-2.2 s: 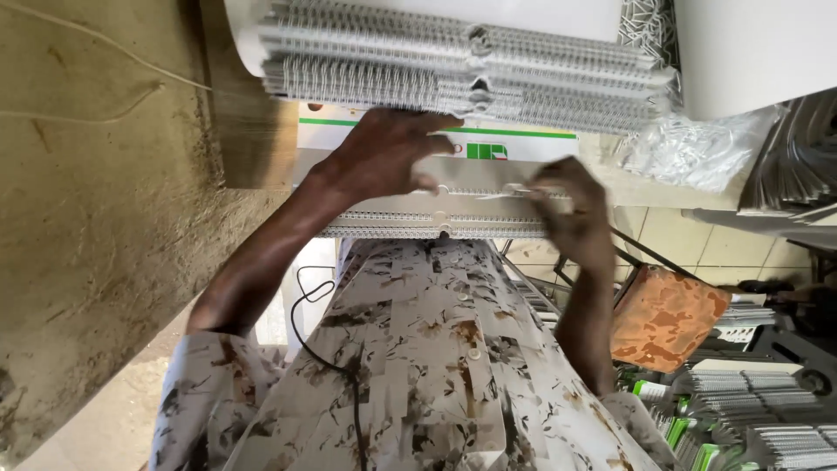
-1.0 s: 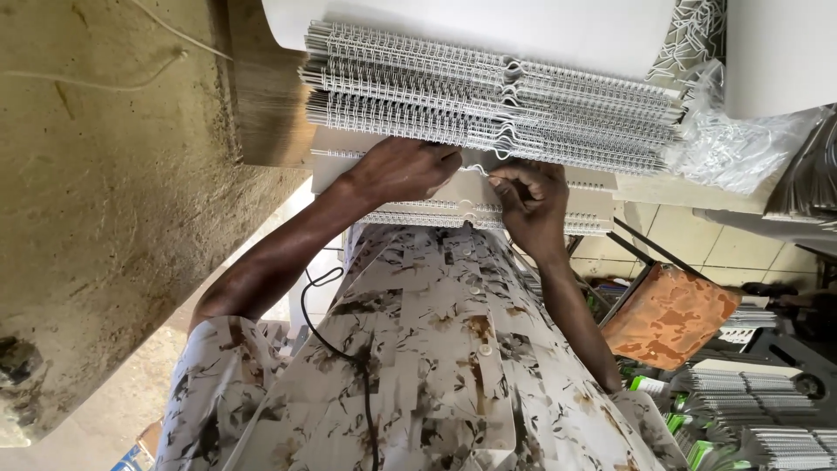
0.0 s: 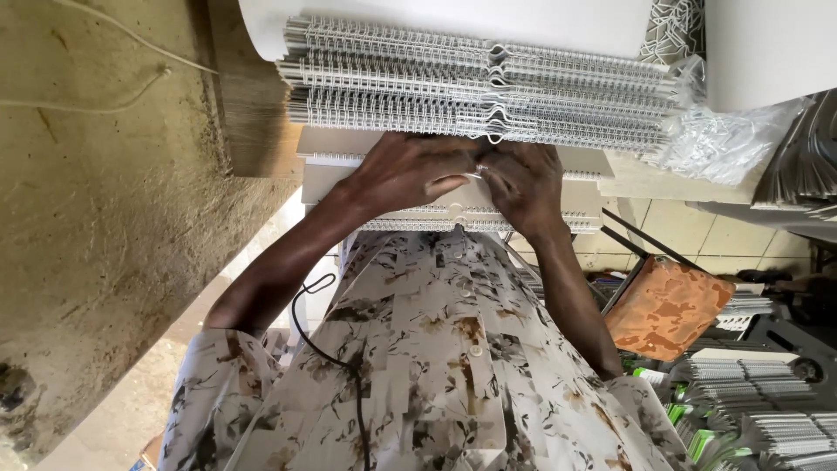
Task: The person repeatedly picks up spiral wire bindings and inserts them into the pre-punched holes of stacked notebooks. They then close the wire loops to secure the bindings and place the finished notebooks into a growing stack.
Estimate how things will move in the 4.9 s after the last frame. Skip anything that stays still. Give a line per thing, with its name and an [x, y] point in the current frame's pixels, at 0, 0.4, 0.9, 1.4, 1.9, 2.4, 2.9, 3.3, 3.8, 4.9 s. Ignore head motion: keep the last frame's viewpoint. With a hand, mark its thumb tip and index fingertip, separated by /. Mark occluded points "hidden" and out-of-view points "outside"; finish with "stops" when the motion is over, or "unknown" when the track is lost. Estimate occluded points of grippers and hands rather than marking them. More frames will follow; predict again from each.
white wire hanger hook: [464, 175] [478, 162] [487, 160] hidden hidden hidden hidden hidden hidden hidden
white wire hanger hook: hidden hidden hidden hidden hidden hidden [575, 179] [498, 185] [473, 197] [463, 197]
spiral-bound calendar: [455, 160] [454, 149] [453, 148] [466, 137] [478, 92] [483, 92] hidden hidden hidden hidden
spiral-bound calendar: [452, 209] [452, 209] [452, 209] [452, 209] [452, 209] [452, 209] [452, 209] [463, 186] [454, 189] [445, 192]
left hand: [464, 175]/[470, 169] [460, 155]/[471, 150] [464, 149]/[468, 148] [486, 144]/[479, 147] [468, 101]/[478, 111] [479, 100]/[479, 117] [457, 192]/[475, 140] [439, 209]/[444, 186] [433, 197]/[432, 195] [424, 188]/[441, 186]
right hand: [478, 165]/[482, 163] [489, 156]/[482, 162] [479, 159]/[482, 157] [490, 144]/[491, 150] [651, 106]/[643, 113] [604, 136]/[598, 139] [586, 182]/[586, 180] [515, 182]/[514, 188] [496, 204]/[493, 207] [486, 204]/[485, 206]

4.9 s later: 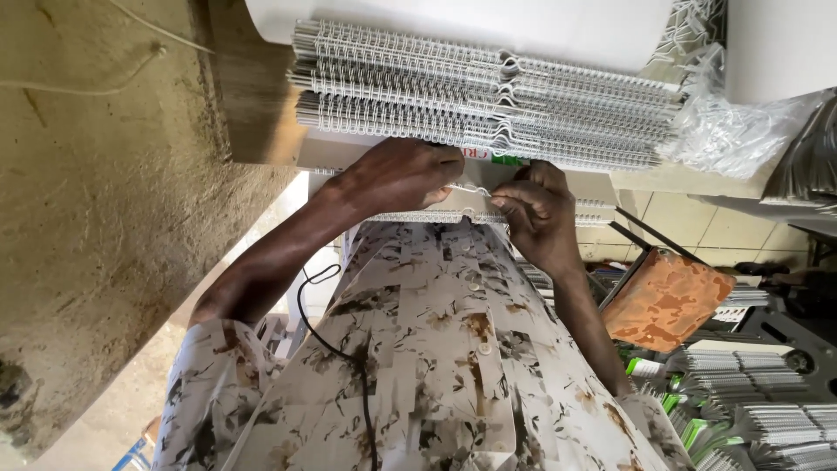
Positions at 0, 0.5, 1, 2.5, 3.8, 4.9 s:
white wire hanger hook: [473, 190] [456, 194] [465, 190] [500, 156] hidden [506, 155]
spiral-bound calendar: [458, 186] [461, 187] [462, 189] [467, 147] [468, 136] [466, 144]
left hand: [433, 180]/[450, 177] [427, 181]/[456, 177] [439, 186]/[471, 175] [469, 141]/[471, 156] [472, 134]/[477, 149] [481, 132]/[477, 149]
right hand: [497, 197]/[496, 200] [477, 202]/[472, 207] [477, 191]/[479, 183] [504, 151]/[505, 153] [497, 149]/[500, 145] [502, 154]/[512, 153]

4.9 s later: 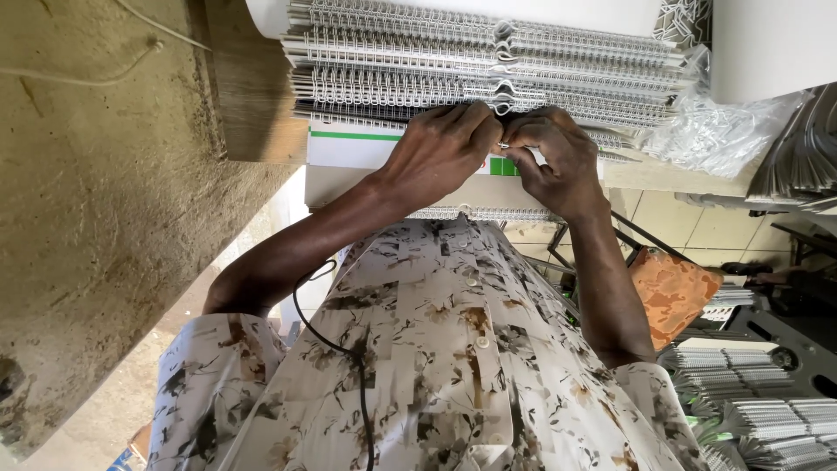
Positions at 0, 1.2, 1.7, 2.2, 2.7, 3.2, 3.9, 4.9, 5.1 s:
stack of spiral-bound calendars: [487, 58] [488, 183] [517, 142] [534, 117] [507, 101] [457, 162] [460, 180] [422, 138] [426, 136]
left hand: [479, 124]/[475, 141] [508, 207]/[467, 212] [520, 203]/[473, 243] [527, 207]/[495, 221] [423, 210]/[433, 169] [444, 234]/[463, 215] [405, 333]/[416, 313] outside [388, 465]/[403, 448]
right hand: [500, 146]/[510, 145] [680, 196]/[677, 175] outside outside outside [625, 159]/[641, 108] [539, 221]/[522, 189] [523, 203]/[502, 165] [567, 175]/[535, 161]

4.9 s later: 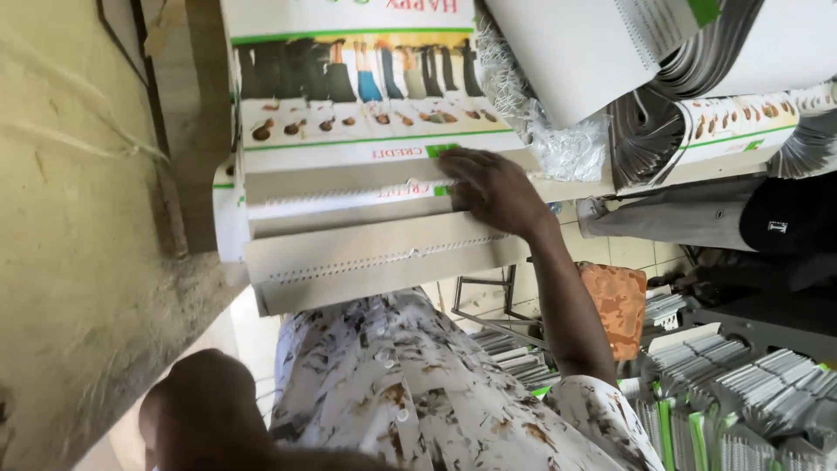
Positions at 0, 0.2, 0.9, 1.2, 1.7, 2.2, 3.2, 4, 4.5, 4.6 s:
stack of spiral-bound calendars: [373, 137] [375, 143] [399, 155] [400, 155] [392, 152] [400, 143] [411, 163] [411, 171] stops
left hand: [430, 301]/[449, 241] [422, 302]/[429, 242] [354, 124]/[385, 130] [341, 188]/[378, 172] [376, 169]/[388, 171] [390, 186]/[415, 184] [405, 189]/[440, 187] [391, 182]/[412, 185] [383, 187]/[409, 182] [381, 191]/[408, 188]
right hand: [458, 188]/[434, 163] [481, 163]/[455, 154] [468, 274]/[475, 259] [461, 259]/[463, 246] [465, 241]/[456, 222] [473, 218]/[457, 218] [468, 231]/[455, 216] [443, 282]/[437, 249] [445, 290]/[433, 247] [458, 286]/[436, 249]

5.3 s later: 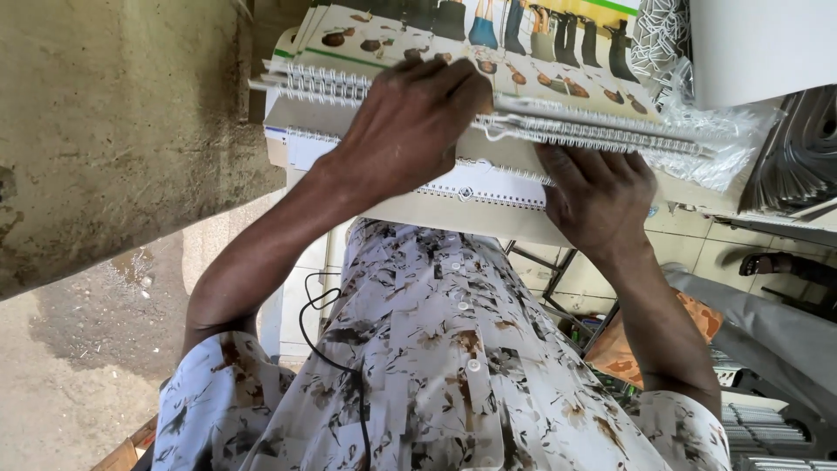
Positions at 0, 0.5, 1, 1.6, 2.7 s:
stack of spiral-bound calendars: [477, 92] [472, 94] [478, 105] [478, 111] [480, 104]
left hand: [433, 103]/[469, 105] [424, 107]/[444, 115] [433, 128]/[447, 126] [435, 143]/[445, 136] [435, 119]/[464, 128]
right hand: [559, 162]/[537, 131] [495, 202]/[509, 205] [487, 244]/[491, 200] [519, 214]/[523, 157] [485, 215]/[524, 151]

